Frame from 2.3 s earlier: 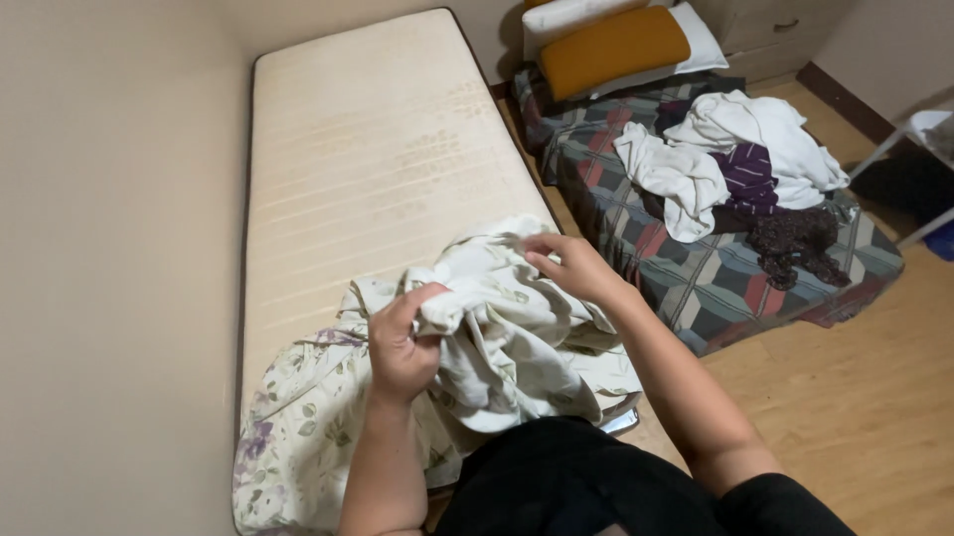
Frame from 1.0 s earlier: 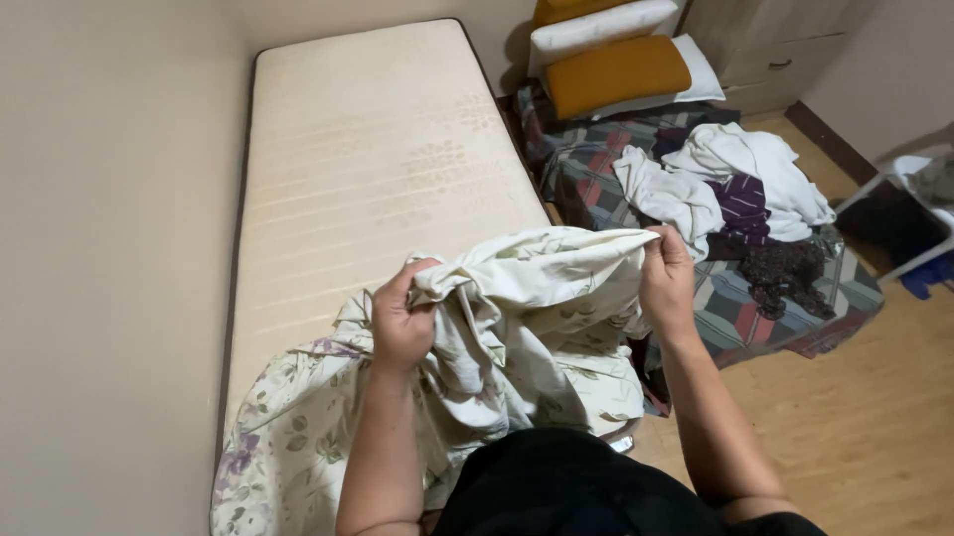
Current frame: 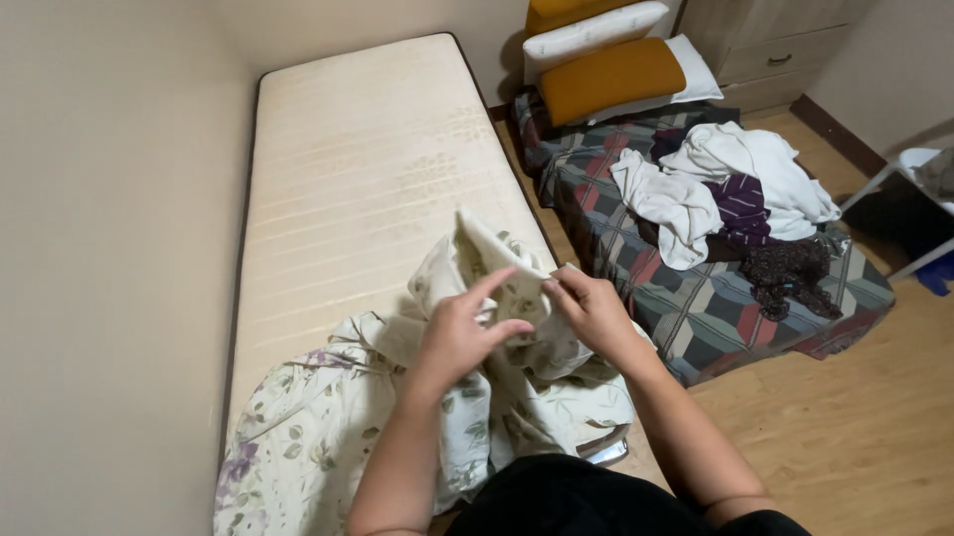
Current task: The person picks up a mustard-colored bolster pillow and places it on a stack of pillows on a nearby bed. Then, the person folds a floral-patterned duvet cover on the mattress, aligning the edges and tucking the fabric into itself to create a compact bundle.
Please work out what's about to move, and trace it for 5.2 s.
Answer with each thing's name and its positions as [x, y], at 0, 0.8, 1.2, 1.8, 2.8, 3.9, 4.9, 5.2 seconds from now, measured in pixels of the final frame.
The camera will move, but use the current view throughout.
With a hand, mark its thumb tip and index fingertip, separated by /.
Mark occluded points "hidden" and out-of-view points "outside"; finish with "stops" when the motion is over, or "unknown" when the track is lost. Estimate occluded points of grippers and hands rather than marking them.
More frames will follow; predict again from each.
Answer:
floral duvet cover: [465, 402] [442, 407] [505, 420] [446, 413] [432, 400] [474, 417] [426, 402] [430, 407]
left hand: [527, 338]/[514, 278] [570, 358]/[558, 374] [511, 378]/[506, 388] [415, 330]/[400, 324] [553, 370]/[535, 365] [495, 347]/[489, 355] [550, 368]/[549, 312] [539, 346]/[532, 352]
right hand: [548, 286]/[542, 289] [579, 341]/[577, 343] [606, 359]/[591, 367] [537, 339]/[528, 338] [558, 358]/[558, 347] [591, 379]/[578, 381] [555, 342]/[544, 335] [553, 338]/[561, 322]

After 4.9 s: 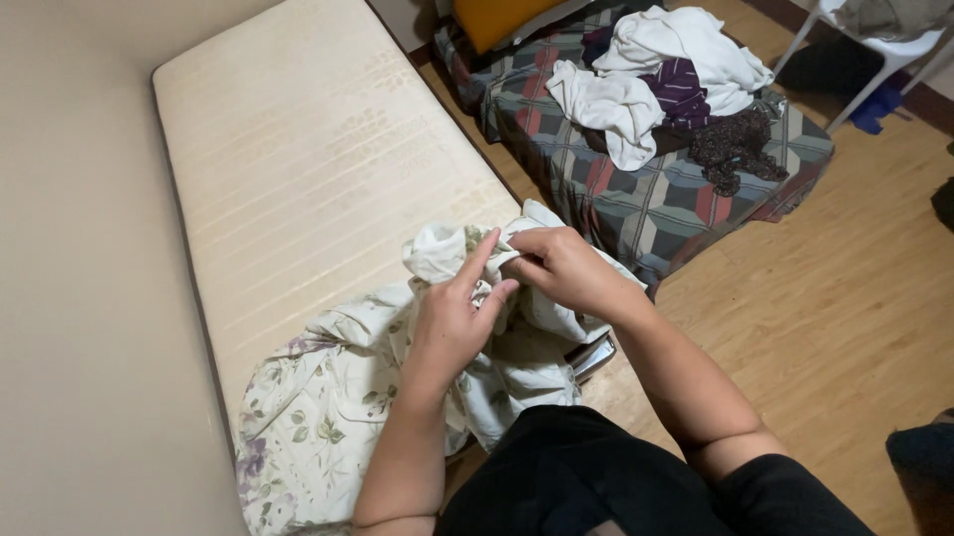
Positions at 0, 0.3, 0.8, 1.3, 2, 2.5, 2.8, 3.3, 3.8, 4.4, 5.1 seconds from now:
floral duvet cover: [400, 350] [406, 354] [467, 350] [445, 320] [453, 363] [455, 379] [457, 356] [452, 363] [448, 441] [494, 456] [464, 388]
left hand: [511, 287]/[499, 232] [500, 270]/[495, 278] [475, 250]/[469, 257] [331, 291]/[329, 299] [457, 291]/[430, 241] [468, 292]/[475, 283] [449, 320]/[455, 312] [416, 382]/[420, 380] outside [401, 382]/[406, 370] [282, 292]/[280, 282]
right hand: [514, 262]/[503, 259] [511, 259]/[516, 242] [581, 284]/[559, 259] [621, 208]/[609, 213] [505, 242]/[498, 227] [497, 281]/[492, 258] [518, 314]/[512, 296] [531, 339]/[523, 325] [565, 351]/[555, 338] [525, 414]/[548, 385] [581, 257]/[568, 257]

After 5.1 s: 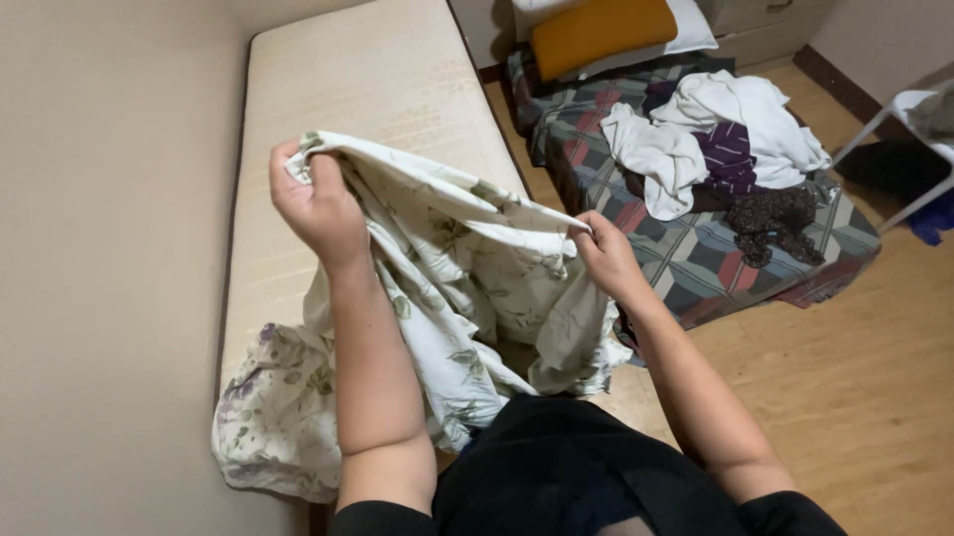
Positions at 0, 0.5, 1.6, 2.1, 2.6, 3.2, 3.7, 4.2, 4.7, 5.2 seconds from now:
floral duvet cover: [447, 305] [429, 301] [412, 316] [371, 316] [372, 333] [434, 311] [423, 325] [417, 357] [422, 363] [549, 405]
left hand: [322, 160]/[324, 149] [454, 209]/[450, 167] [360, 190]/[360, 180] [335, 243]/[339, 221] [461, 287]/[455, 259] [570, 340]/[538, 303] [511, 333]/[507, 315] [519, 371]/[519, 318] [537, 370]/[511, 392] [550, 398]/[555, 370]
right hand: [580, 234]/[569, 232] [495, 199]/[490, 199] [529, 251]/[543, 258] [522, 185]/[505, 213] [476, 280]/[493, 307] [555, 350]/[564, 345] [566, 341]/[572, 347] [623, 353]/[618, 347] [769, 346]/[762, 355] [922, 387]/[908, 411]

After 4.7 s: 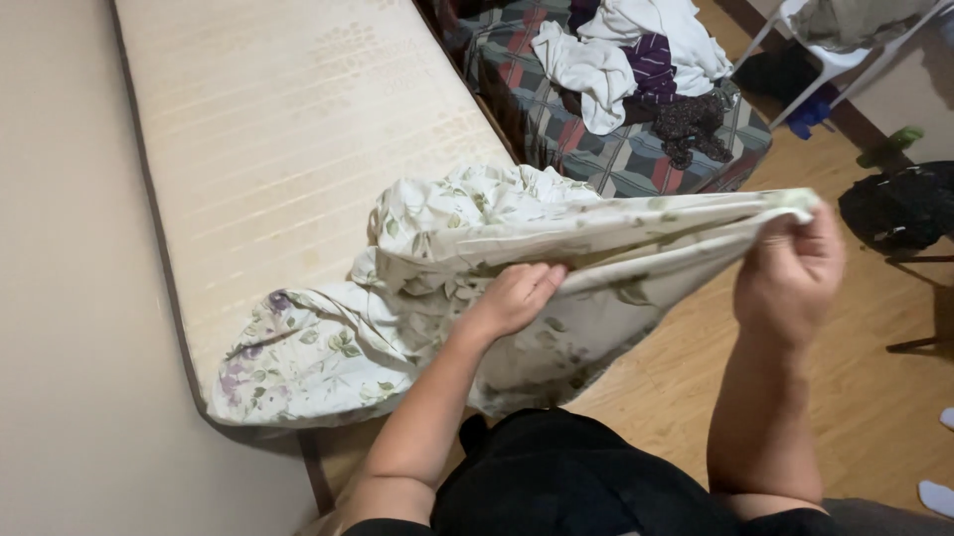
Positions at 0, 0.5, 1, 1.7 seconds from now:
floral duvet cover: [455, 283] [587, 295] [640, 310] [646, 300]
left hand: [562, 271]/[535, 298] [577, 293]/[578, 268] [622, 301]/[625, 306] [643, 252]/[641, 256]
right hand: [781, 204]/[776, 213] [904, 209]/[893, 229] outside [858, 226]/[855, 238]

